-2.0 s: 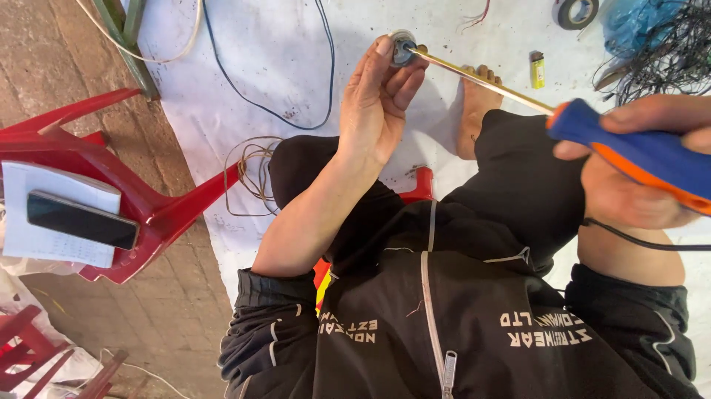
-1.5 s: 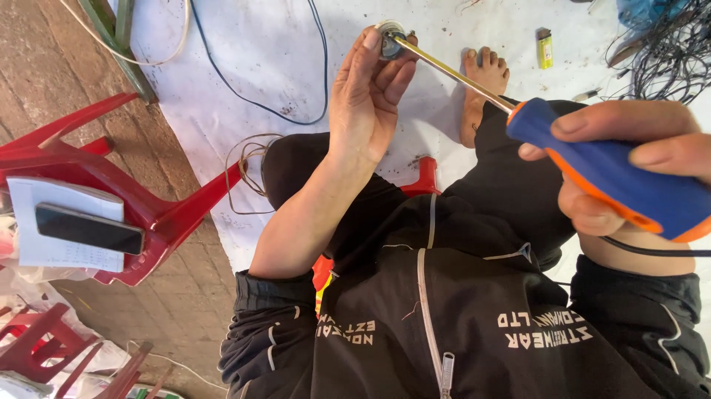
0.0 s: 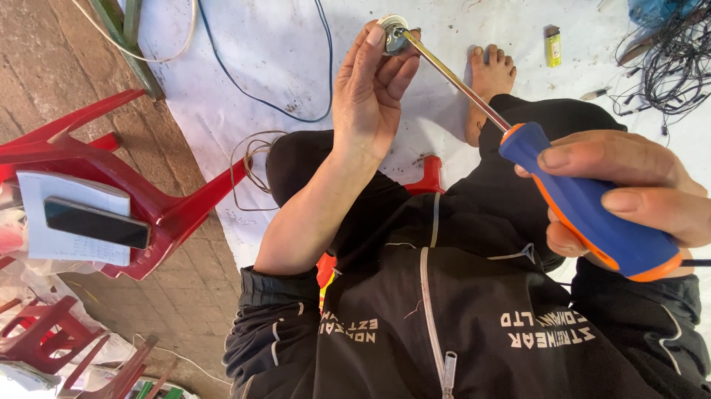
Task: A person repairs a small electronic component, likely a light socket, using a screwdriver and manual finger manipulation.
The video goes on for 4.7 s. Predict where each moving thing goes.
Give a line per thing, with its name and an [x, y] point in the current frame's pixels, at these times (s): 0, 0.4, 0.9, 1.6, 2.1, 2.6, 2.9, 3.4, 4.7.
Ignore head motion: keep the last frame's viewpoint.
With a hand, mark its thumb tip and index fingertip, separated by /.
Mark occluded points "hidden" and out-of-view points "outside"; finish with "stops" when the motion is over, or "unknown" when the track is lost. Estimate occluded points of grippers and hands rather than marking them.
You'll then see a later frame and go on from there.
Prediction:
small round light socket: [392, 35] [392, 34] [391, 34] [392, 34] [388, 32] [388, 30] [386, 29] [388, 28] [380, 21]
blue and orange screwdriver: [533, 153] [526, 148] [529, 148] [523, 148] [520, 147] [515, 146] [510, 149] [505, 147] [493, 132]
left hand: [371, 39]/[382, 22] [371, 38]/[381, 21] [369, 39]/[381, 20] [371, 41]/[376, 20] [366, 38]/[374, 19] [367, 37]/[374, 17] [365, 36]/[374, 16] [368, 37]/[373, 16] [361, 26]/[365, 3]
right hand: [569, 229]/[596, 182] [535, 217]/[615, 195] [539, 224]/[612, 202] [532, 237]/[604, 208] [530, 233]/[601, 201] [521, 232]/[590, 201] [514, 237]/[590, 206] [505, 230]/[569, 201] [496, 218]/[553, 183]

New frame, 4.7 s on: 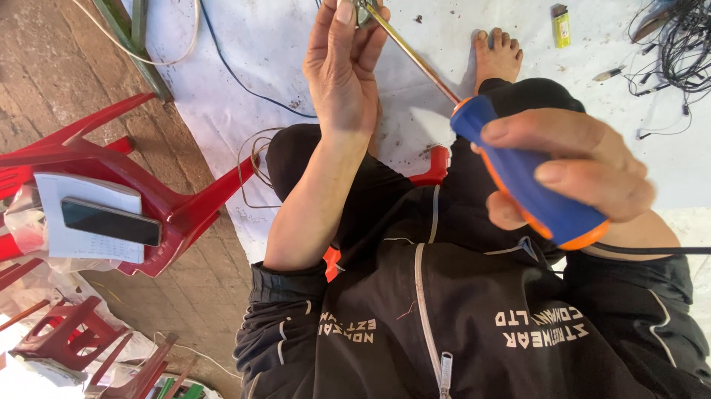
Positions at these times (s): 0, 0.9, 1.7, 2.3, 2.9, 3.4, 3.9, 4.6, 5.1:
blue and orange screwdriver: [480, 124] [474, 90] [453, 121] stops
left hand: [342, 18]/outside [310, 10]/outside [308, 11]/outside [312, 13]/outside stops
right hand: [488, 213]/[543, 177] [489, 132]/[535, 114] [469, 178]/[507, 170] [469, 178]/[505, 172] [470, 181]/[501, 183] [469, 174]/[499, 179] [470, 172]/[496, 183] [466, 180]/[487, 187] [471, 172]/[492, 184]

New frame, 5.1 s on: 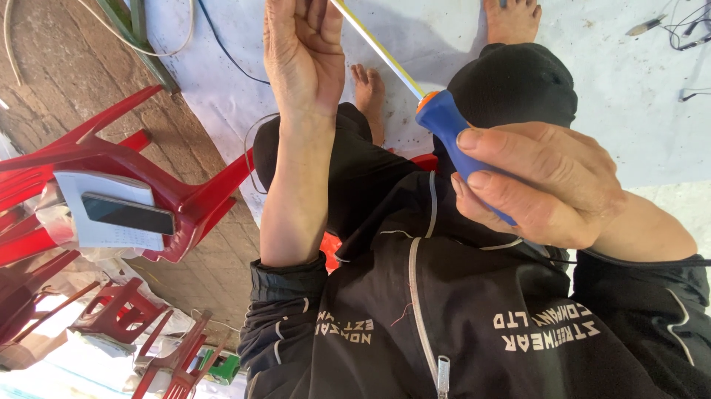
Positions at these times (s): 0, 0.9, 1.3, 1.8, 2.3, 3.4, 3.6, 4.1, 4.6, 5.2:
blue and orange screwdriver: [437, 110] [438, 104] [446, 99] [451, 98] [448, 94] [466, 106] [462, 107] [476, 106] [471, 106] [468, 103]
right hand: [462, 161]/[480, 177] [464, 156]/[476, 162] [471, 155]/[500, 158] [477, 166]/[508, 165] [476, 153]/[503, 158] [493, 170]/[532, 172] [491, 175]/[521, 173] [506, 172]/[557, 167] [501, 172]/[548, 167] [493, 171]/[537, 170]

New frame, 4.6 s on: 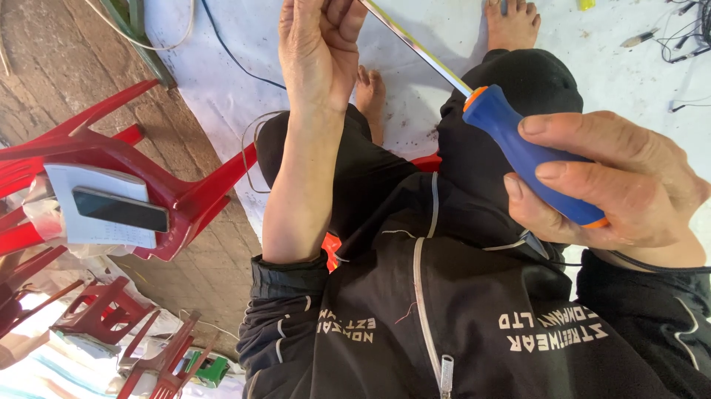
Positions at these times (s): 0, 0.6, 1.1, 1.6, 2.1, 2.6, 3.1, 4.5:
right hand: [512, 173]/[561, 169] [504, 172]/[550, 171] [511, 180]/[562, 176] [506, 170]/[552, 167] [502, 165]/[544, 165] [501, 168]/[539, 171] [499, 166]/[515, 177] [503, 164]/[524, 179]

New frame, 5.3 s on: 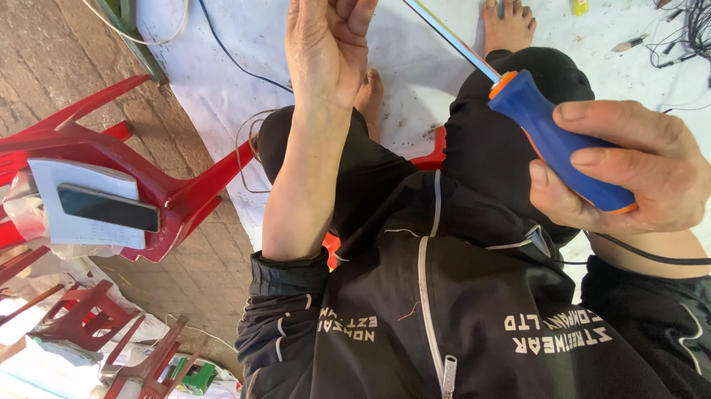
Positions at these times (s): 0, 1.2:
right hand: [538, 164]/[584, 155] [552, 167]/[619, 146]

